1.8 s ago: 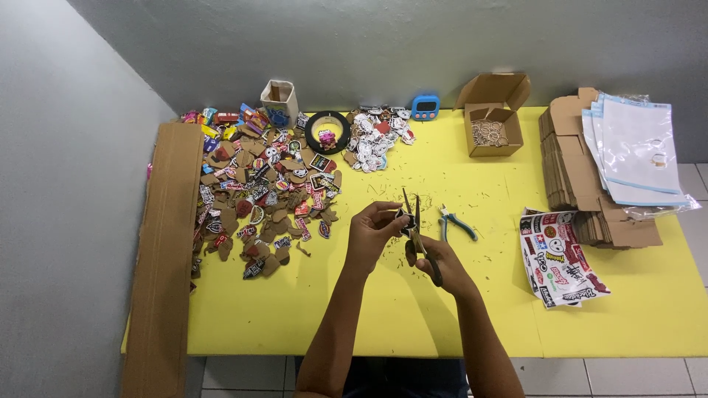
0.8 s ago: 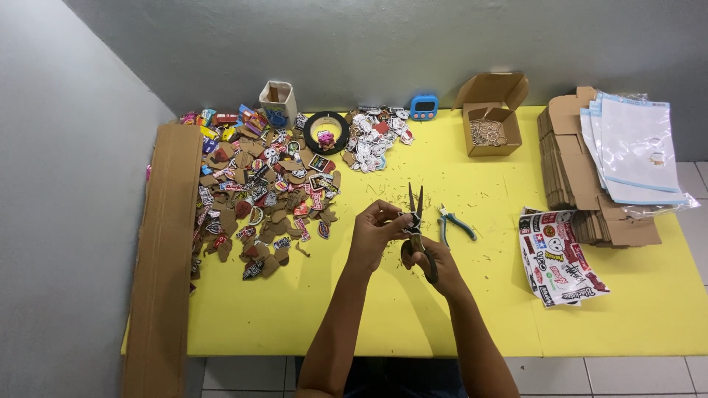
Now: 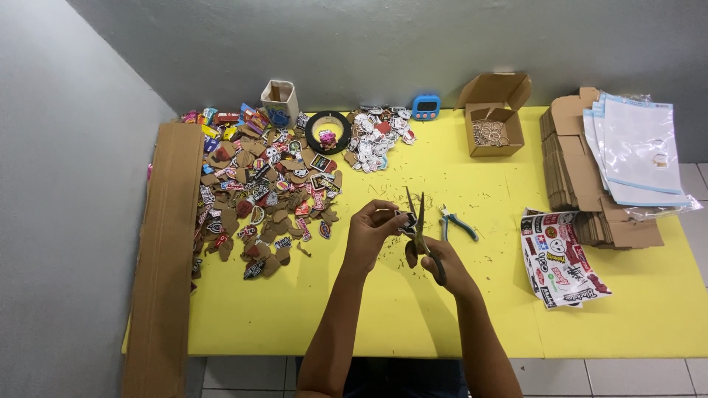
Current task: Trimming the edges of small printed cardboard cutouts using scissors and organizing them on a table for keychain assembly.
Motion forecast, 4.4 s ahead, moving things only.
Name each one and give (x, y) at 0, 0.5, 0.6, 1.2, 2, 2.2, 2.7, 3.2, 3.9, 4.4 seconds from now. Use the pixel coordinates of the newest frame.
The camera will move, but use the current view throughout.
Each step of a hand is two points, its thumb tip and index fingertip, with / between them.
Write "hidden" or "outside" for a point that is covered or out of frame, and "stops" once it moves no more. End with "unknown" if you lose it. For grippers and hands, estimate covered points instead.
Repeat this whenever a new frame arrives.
right hand: (415, 256)/(408, 259) (414, 257)/(402, 239) (412, 258)/(401, 247) (405, 253)/(403, 258) (404, 255)/(401, 258) (401, 254)/(400, 258) (403, 251)/(402, 256) (409, 249)/(406, 256) (415, 256)/(408, 255) (412, 255)/(409, 258)

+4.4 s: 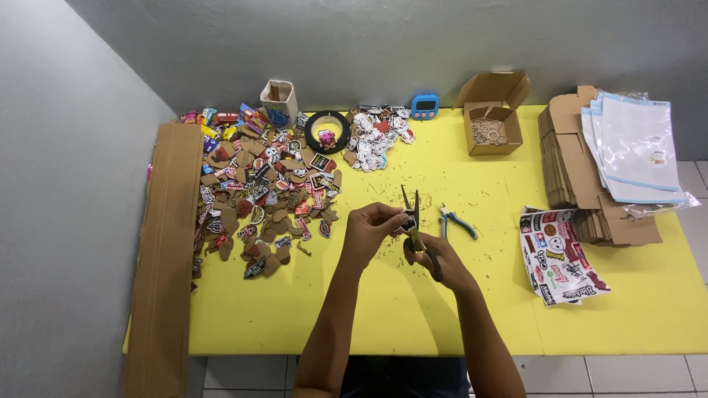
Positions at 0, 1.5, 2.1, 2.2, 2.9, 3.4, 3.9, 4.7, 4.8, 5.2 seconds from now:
black-handled scissors: (417, 235) (418, 230) (420, 232) (418, 232) (418, 234) (413, 236) (413, 236) (412, 232) (407, 229) (404, 221)
small black printed cardboard cutout: (407, 221) (412, 218) (405, 217) (406, 219) (399, 217) (392, 218) (391, 217) (386, 208) (382, 208) (370, 209)
left hand: (406, 217)/(402, 211) (410, 213)/(404, 217) (401, 214)/(399, 209) (404, 216)/(400, 210) (400, 215)/(400, 206) (397, 217)/(397, 206) (398, 216)/(397, 205) (391, 206)/(388, 195) (388, 207)/(382, 200) (373, 207)/(366, 199)
right hand: (409, 252)/(407, 256) (410, 244)/(409, 253) (412, 249)/(417, 256) (408, 248)/(412, 257) (408, 252)/(401, 246) (406, 254)/(401, 255) (407, 255)/(398, 251) (403, 245)/(396, 223) (397, 241)/(393, 223) (388, 231)/(395, 207)

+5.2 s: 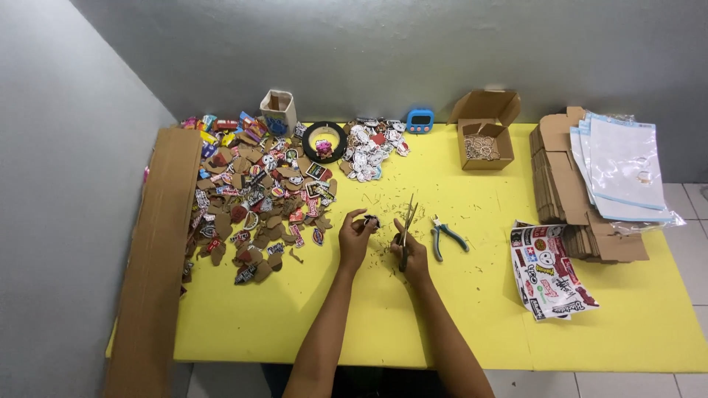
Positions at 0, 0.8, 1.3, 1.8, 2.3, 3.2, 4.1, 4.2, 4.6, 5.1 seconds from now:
black-handled scissors: (404, 235) (403, 236) (402, 237) (403, 240) (392, 240) stops
small black printed cardboard cutout: (371, 222) (376, 225) (376, 227) (374, 222) (378, 209) stops
right hand: (388, 245)/(395, 221) (387, 248)/(392, 224) (384, 252)/(391, 228) (384, 255)/(392, 237) (381, 257)/(377, 241) (383, 254)/(373, 253) (380, 258)/(373, 240) (382, 259)/(373, 240) (381, 254)/(372, 243) (382, 251)/(374, 242)

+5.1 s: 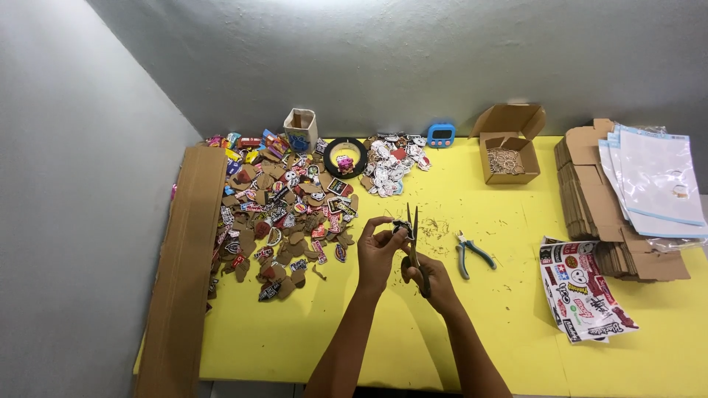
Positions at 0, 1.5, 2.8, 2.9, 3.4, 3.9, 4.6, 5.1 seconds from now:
left hand: (404, 232)/(394, 220) (405, 233)/(395, 220) (408, 239)/(403, 226) stops
right hand: (406, 266)/(396, 257) (406, 265)/(394, 264) (414, 272)/(405, 274) (414, 272)/(404, 273) (416, 273)/(401, 263) (411, 268)/(402, 269) (419, 270)/(413, 275) (419, 274)/(408, 273)

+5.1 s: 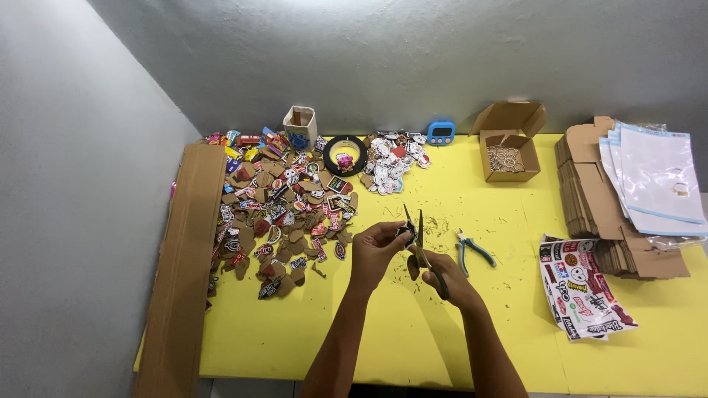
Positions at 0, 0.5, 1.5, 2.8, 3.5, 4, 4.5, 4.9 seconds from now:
black-handled scissors: (420, 253) (419, 252) (420, 256) (440, 246) (424, 257) stops
right hand: (418, 272)/(406, 271) (412, 266)/(408, 274) (417, 276)/(405, 271) (422, 259)/(428, 245) (412, 272)/(413, 278) (419, 275)/(420, 283) (411, 274)/(408, 277) (415, 271)/(411, 267)

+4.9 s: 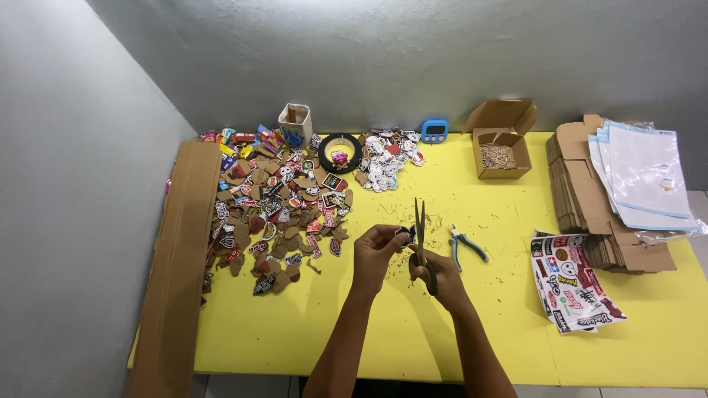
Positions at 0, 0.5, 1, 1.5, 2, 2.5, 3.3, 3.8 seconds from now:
black-handled scissors: (420, 249) (418, 252) (439, 237) (506, 233) stops
small black printed cardboard cutout: (405, 234) (406, 236) (400, 236) (377, 233) (385, 225) (385, 227) stops
left hand: (406, 237)/(401, 228) (406, 238)/(401, 230) (401, 239)/(396, 231) (378, 234)/(374, 229) (384, 227)/(380, 222) (384, 230)/(381, 224) (386, 232)/(381, 228) (389, 233)/(385, 227)
right hand: (411, 265)/(406, 262) (411, 270)/(411, 275) (418, 246)/(425, 253) (502, 253)/(517, 239) (502, 257)/(511, 244) (483, 246)/(487, 245) (410, 234)/(411, 225) (408, 234)/(410, 230)

